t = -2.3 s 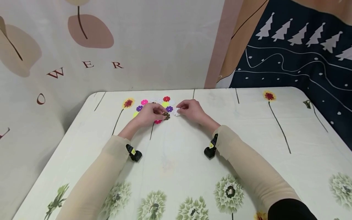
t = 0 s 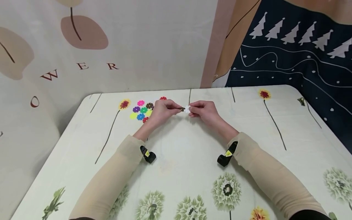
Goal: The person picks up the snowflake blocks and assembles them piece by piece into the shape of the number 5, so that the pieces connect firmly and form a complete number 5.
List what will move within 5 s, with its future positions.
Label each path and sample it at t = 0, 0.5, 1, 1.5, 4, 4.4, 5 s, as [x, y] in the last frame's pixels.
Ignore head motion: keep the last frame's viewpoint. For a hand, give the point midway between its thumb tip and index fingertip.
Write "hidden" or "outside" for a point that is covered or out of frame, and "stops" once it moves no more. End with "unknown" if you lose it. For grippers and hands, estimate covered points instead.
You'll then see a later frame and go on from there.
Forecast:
brown snowflake block: [182, 109] [183, 109] [185, 108] [185, 108] [189, 107] stops

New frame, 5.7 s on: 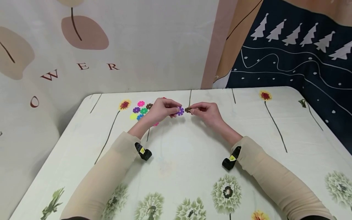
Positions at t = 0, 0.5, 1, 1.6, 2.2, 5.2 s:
left hand: [173, 108] [175, 108] [176, 108] [176, 109] [175, 109] [151, 116]

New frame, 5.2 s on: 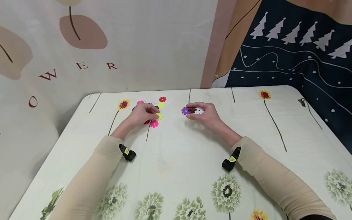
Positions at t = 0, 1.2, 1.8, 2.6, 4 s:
yellow snowflake block: [159, 116] [177, 111] [177, 110] [179, 106] [181, 110]
left hand: [151, 116] [166, 111] [168, 110] [170, 107] [171, 111]

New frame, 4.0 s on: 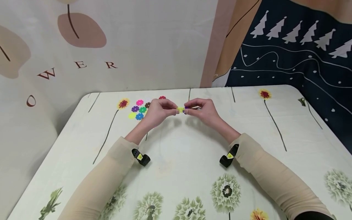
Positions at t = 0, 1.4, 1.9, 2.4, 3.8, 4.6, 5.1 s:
purple snowflake block: [186, 111] [187, 114] [187, 115] [188, 115] [186, 117] stops
pink snowflake block: [155, 124] [155, 124] [154, 123] [153, 123] [169, 114] [173, 116] [174, 116]
left hand: [170, 110] [148, 118] [147, 123] [146, 124] [162, 112] [166, 114] [167, 113]
right hand: [177, 108] [177, 111] [177, 111] [178, 112] [176, 114] stops

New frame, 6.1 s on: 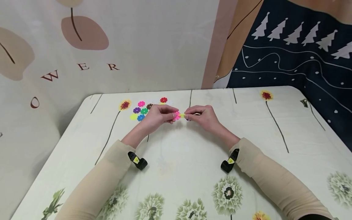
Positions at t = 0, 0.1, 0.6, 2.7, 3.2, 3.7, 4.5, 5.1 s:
purple snowflake block: [188, 119] [188, 119] [188, 119] [194, 122] [195, 122] [194, 121] [192, 122] [190, 123]
yellow snowflake block: [183, 116] [183, 115] [183, 114] [193, 116] [194, 115] [194, 115] [192, 115] [190, 116]
pink snowflake block: [177, 116] [177, 115] [178, 113] [191, 109] [193, 109] [192, 108] [191, 109] [189, 110]
red snowflake block: hidden hidden hidden hidden hidden hidden [174, 116] [182, 111]
right hand: [177, 115] [177, 115] [179, 113] [186, 108] [188, 107] [188, 106] [186, 107] [184, 108]

